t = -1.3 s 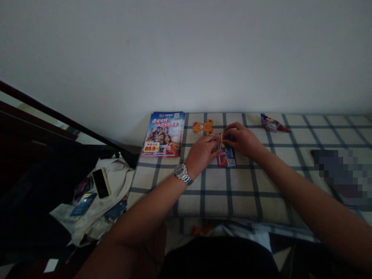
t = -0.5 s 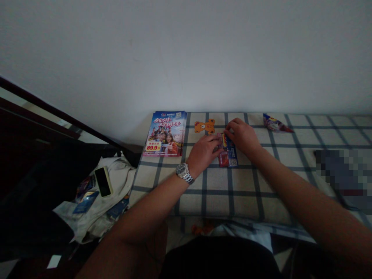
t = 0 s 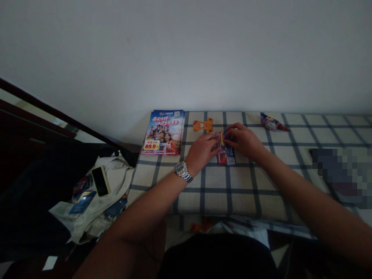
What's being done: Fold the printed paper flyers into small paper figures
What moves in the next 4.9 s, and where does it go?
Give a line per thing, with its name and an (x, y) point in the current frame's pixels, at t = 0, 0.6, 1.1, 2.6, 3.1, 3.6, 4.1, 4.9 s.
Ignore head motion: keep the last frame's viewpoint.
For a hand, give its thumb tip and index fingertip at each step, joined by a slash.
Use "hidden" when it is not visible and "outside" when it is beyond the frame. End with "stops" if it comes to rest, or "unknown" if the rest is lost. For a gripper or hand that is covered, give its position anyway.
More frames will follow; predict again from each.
partly folded red and blue flyer: (224, 149) (224, 149) (223, 149) (218, 150) (219, 144) (218, 145) (217, 143) (220, 140)
left hand: (221, 149)/(222, 142) (221, 148)/(222, 142) (221, 148)/(222, 142) (218, 152)/(220, 146) (215, 147)/(218, 142) (217, 154)/(220, 143) (217, 151)/(220, 142) (212, 145)/(214, 143)
right hand: (226, 140)/(226, 139) (226, 154)/(224, 148) (229, 164)/(222, 150) (226, 149)/(222, 143) (227, 149)/(225, 143) (227, 152)/(223, 145) (227, 155)/(222, 146) (232, 147)/(227, 144)

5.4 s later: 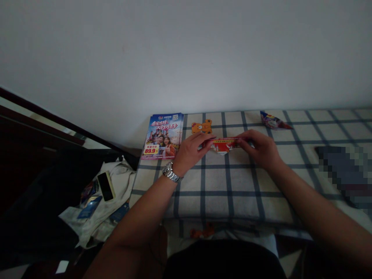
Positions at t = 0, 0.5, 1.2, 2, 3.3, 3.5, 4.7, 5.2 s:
left hand: (212, 143)/(216, 137) (210, 145)/(212, 136) (215, 151)/(216, 143) (219, 154)/(222, 150) (220, 157)/(222, 149) (218, 152)/(220, 143) (217, 156)/(217, 146) (217, 154)/(219, 147)
right hand: (238, 142)/(235, 141) (232, 146)/(230, 137) (230, 148)/(228, 141) (230, 149)/(230, 145) (230, 149)/(225, 143) (229, 150)/(224, 145) (229, 152)/(222, 147) (228, 156)/(224, 149)

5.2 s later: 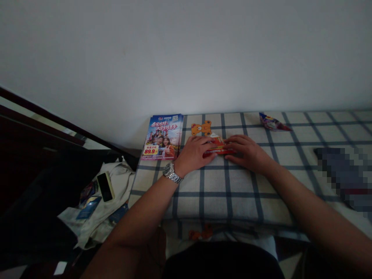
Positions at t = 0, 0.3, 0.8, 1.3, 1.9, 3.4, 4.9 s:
partly folded red and blue flyer: (217, 146) (219, 145) (219, 145) (220, 146) (220, 146) (224, 152) (224, 153)
left hand: (216, 155)/(219, 148) (218, 154)/(220, 150) (219, 157)/(220, 150) (217, 150)/(219, 145) (218, 150)/(220, 147) (224, 160)/(223, 157) (219, 159)/(222, 155)

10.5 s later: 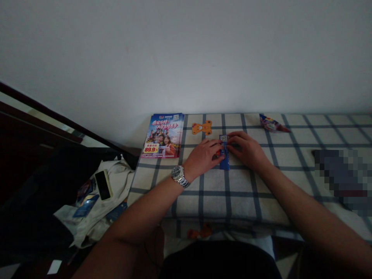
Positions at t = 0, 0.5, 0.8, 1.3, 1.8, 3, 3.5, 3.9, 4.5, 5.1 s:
right hand: (228, 146)/(227, 145) (228, 147)/(227, 146) (228, 147)/(227, 147) (228, 146)/(228, 146) (230, 138)/(229, 140) (229, 145)/(228, 142) (231, 149)/(229, 149) (230, 149)/(229, 149) (231, 155)/(227, 149) (231, 166)/(227, 154)

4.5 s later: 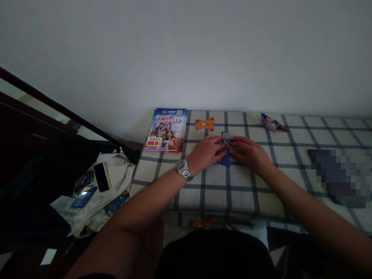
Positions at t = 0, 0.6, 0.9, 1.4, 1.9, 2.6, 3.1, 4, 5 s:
right hand: (231, 152)/(228, 146) (231, 162)/(227, 150) (231, 163)/(228, 151) (233, 167)/(228, 157) (237, 177)/(229, 165) (235, 158)/(231, 157) (230, 147)/(232, 147) (231, 131)/(232, 132) (231, 156)/(228, 147)

